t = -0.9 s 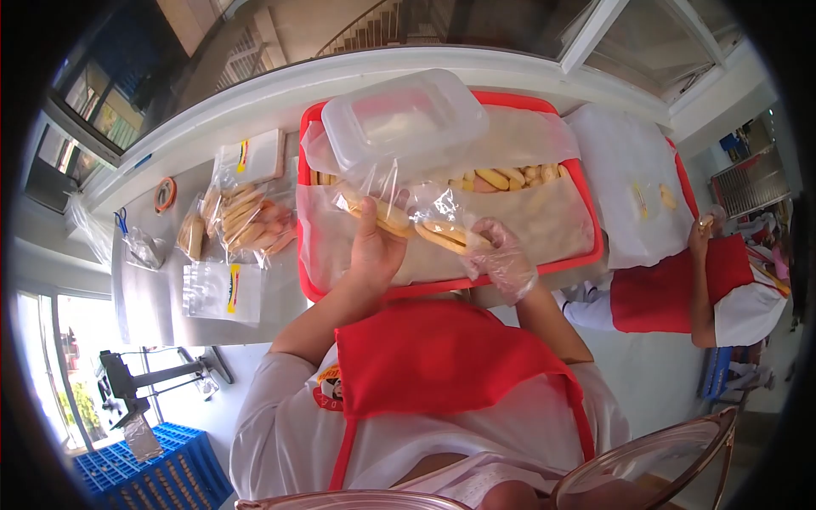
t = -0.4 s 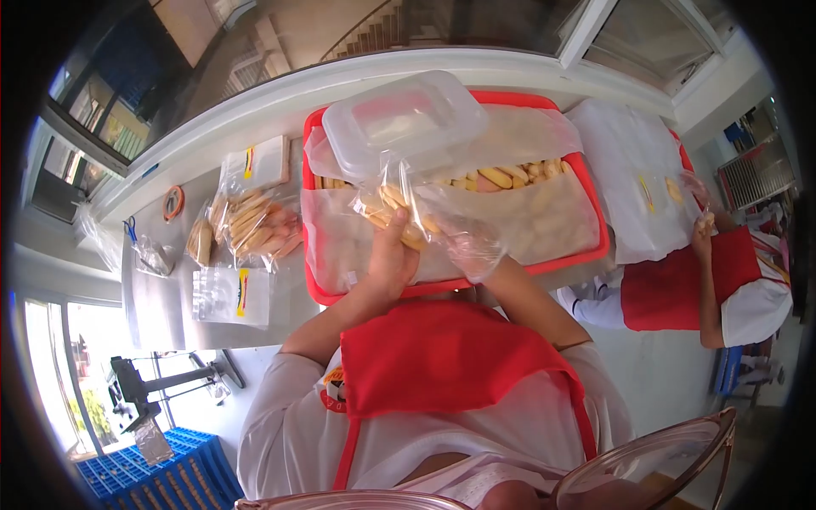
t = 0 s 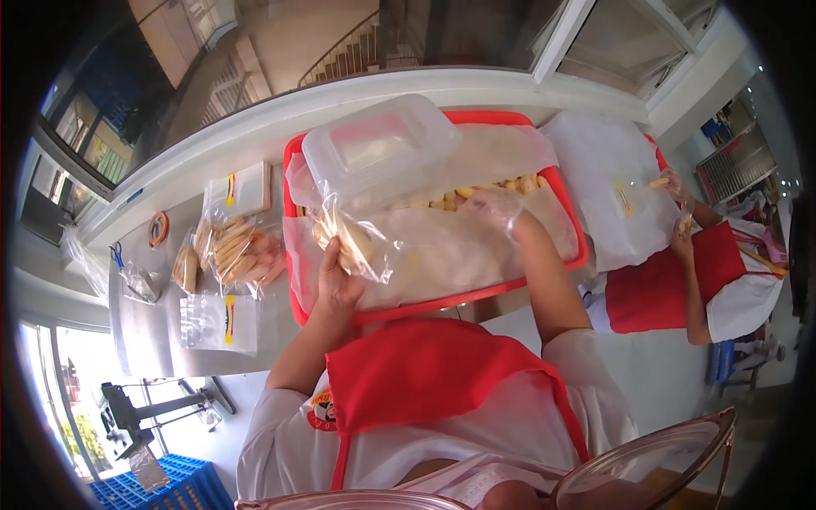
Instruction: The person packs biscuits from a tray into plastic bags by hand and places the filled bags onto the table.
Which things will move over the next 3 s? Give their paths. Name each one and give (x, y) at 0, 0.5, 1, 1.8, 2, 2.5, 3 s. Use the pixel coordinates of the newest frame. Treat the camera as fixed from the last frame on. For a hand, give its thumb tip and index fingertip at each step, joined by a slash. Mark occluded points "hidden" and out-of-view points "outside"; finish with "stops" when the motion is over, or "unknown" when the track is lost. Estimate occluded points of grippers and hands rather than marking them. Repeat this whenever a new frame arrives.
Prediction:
clear plastic bag with biscuits: (349, 240) (355, 262) (325, 242) (347, 222) (352, 217) (366, 215) (361, 215)
small stack of long biscuits: (351, 233) (354, 251) (329, 235) (348, 211) (347, 201) (364, 207) (360, 206)
small stack of long biscuits: hidden hidden hidden (430, 235) (429, 217) (420, 198) (402, 183)
left hand: (333, 240)/(348, 226) (331, 256)/(360, 240) (307, 244)/(328, 225) (328, 222)/(343, 201) (336, 214)/(350, 193) (356, 217)/(364, 199) (354, 219)/(363, 200)
right hand: (470, 217)/(465, 205) (486, 174)/(487, 160) (476, 193)/(477, 174) (441, 261)/(456, 233) (438, 243)/(463, 219) (443, 221)/(455, 202) (419, 203)/(433, 180)

